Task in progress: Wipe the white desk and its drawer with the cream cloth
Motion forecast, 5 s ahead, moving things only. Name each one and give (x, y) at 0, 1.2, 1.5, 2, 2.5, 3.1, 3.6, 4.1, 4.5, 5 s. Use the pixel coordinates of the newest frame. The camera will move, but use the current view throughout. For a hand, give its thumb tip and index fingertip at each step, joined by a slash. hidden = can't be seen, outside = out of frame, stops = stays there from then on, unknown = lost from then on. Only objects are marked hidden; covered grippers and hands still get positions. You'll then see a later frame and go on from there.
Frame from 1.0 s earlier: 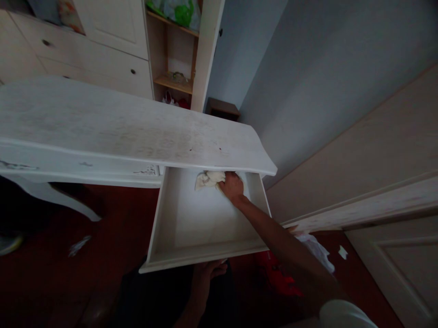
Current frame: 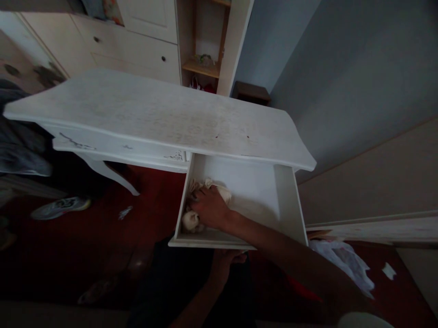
cream cloth: (202, 202) (271, 213) (272, 199) (266, 183) (252, 180) (214, 174) (236, 194) (221, 188) (203, 194) (208, 226)
right hand: (194, 208)/(191, 205) (270, 226)/(268, 232) (270, 213)/(266, 219) (263, 183)/(255, 182) (247, 176)/(234, 175) (201, 177)/(195, 180) (244, 204)/(240, 178) (230, 180)/(233, 159) (202, 178)/(195, 157) (207, 223)/(190, 219)

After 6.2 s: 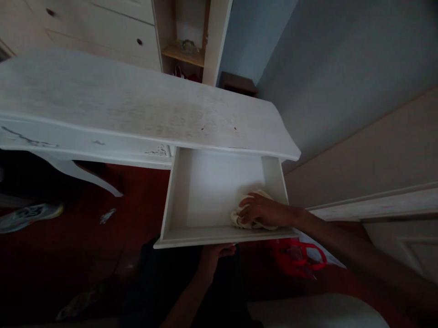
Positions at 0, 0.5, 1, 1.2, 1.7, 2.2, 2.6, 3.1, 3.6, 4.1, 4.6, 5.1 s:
cream cloth: (252, 211) (246, 210) (244, 208) (243, 205) (238, 183) (238, 168) (249, 112) (246, 124) stops
white desk drawer: (227, 197) (220, 200) (217, 198) (217, 198) (220, 199) (223, 200) (222, 199) (223, 200) (223, 199) (225, 196) (229, 193) (226, 183)
left hand: (231, 241)/(230, 241) (230, 241)/(230, 240) (229, 241)/(230, 241) (230, 241)/(230, 239) (230, 240)/(230, 238) (231, 239)/(229, 239) (230, 239)/(229, 238) (225, 242)/(230, 240) (224, 243)/(232, 241) (231, 241)/(235, 240) (237, 231)/(242, 236) (234, 207)/(237, 213)
right hand: (250, 219)/(240, 229) (268, 214)/(240, 200) (260, 204)/(240, 198) (261, 200)/(241, 192) (248, 196)/(245, 169) (249, 184)/(245, 154) (254, 132)/(259, 107) (259, 129)/(261, 105) (274, 126)/(272, 127) (273, 129)/(272, 132) (271, 133)/(271, 133) (269, 135)/(270, 134)

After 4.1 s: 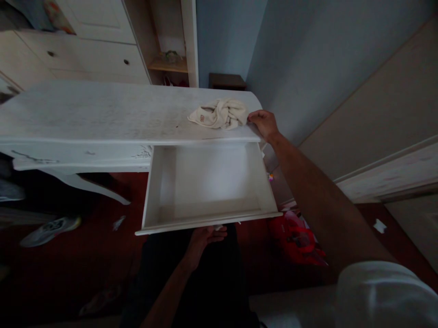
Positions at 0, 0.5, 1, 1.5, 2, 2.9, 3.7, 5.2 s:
cream cloth: (220, 115) (220, 115) (220, 115) (220, 115) (220, 115) (220, 115) (220, 115) (158, 163)
white desk drawer: (209, 186) (209, 182) (207, 173) (207, 158) (207, 152) stops
left hand: (212, 225)/(222, 226) (214, 214)/(225, 221) (211, 193)/(221, 200) (208, 163)/(216, 171) (206, 150)/(212, 154) (203, 150)/(205, 163) (120, 115)/(123, 119) (119, 112)/(123, 118)
right hand: (248, 115)/(248, 118) (247, 119)/(248, 120) (246, 121)/(247, 121) (246, 123)/(246, 122) (246, 122)/(246, 122) (245, 120)/(246, 121) (248, 94)/(243, 113) (169, 175)/(158, 160)

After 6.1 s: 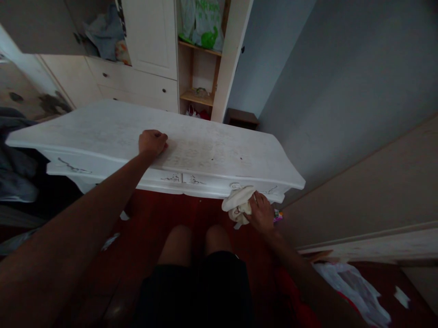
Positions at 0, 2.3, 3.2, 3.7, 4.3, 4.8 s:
cream cloth: (240, 203) (213, 201) (192, 206) (247, 175) (236, 146) (245, 147)
right hand: (246, 210)/(248, 195) (219, 198)/(223, 192) (195, 205)/(197, 192) (262, 158)/(260, 148) (241, 155)/(242, 139) (278, 151)/(274, 155)

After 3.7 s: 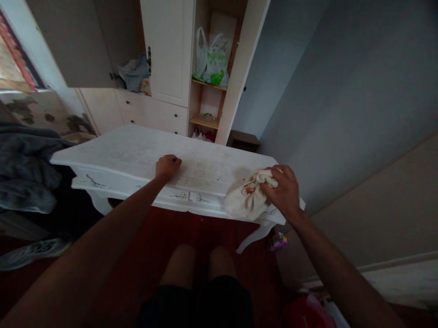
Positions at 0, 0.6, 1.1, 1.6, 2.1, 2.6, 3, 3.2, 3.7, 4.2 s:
cream cloth: (250, 195) (240, 168) (249, 169) stops
white desk drawer: (229, 203) (229, 203) (229, 203) (229, 203) (229, 203) (229, 203) (237, 206) (239, 210) (243, 225) (242, 241)
right hand: (263, 181)/(261, 172) (245, 177)/(245, 162) (278, 174)/(275, 177) (284, 173)/(281, 182) (267, 209)/(266, 212) (246, 202)/(238, 211) (239, 204)/(238, 210) (240, 209)/(242, 218) (248, 244)/(241, 253) (254, 291)/(244, 295)

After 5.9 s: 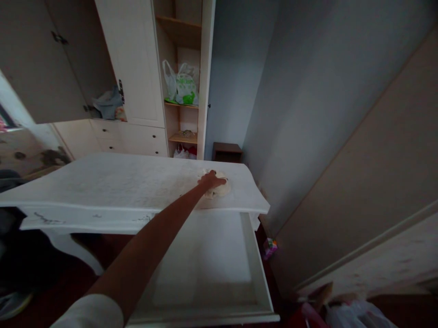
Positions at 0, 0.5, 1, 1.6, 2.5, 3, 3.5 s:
cream cloth: (216, 184) (197, 213) (169, 229) (178, 228) (229, 227) (229, 235) (233, 262)
left hand: (226, 183)/(215, 175) (204, 223)/(201, 208) (175, 235)/(181, 224) (194, 221)/(191, 217) (246, 235)/(246, 220) (235, 251)/(242, 239) (245, 297)/(249, 300)

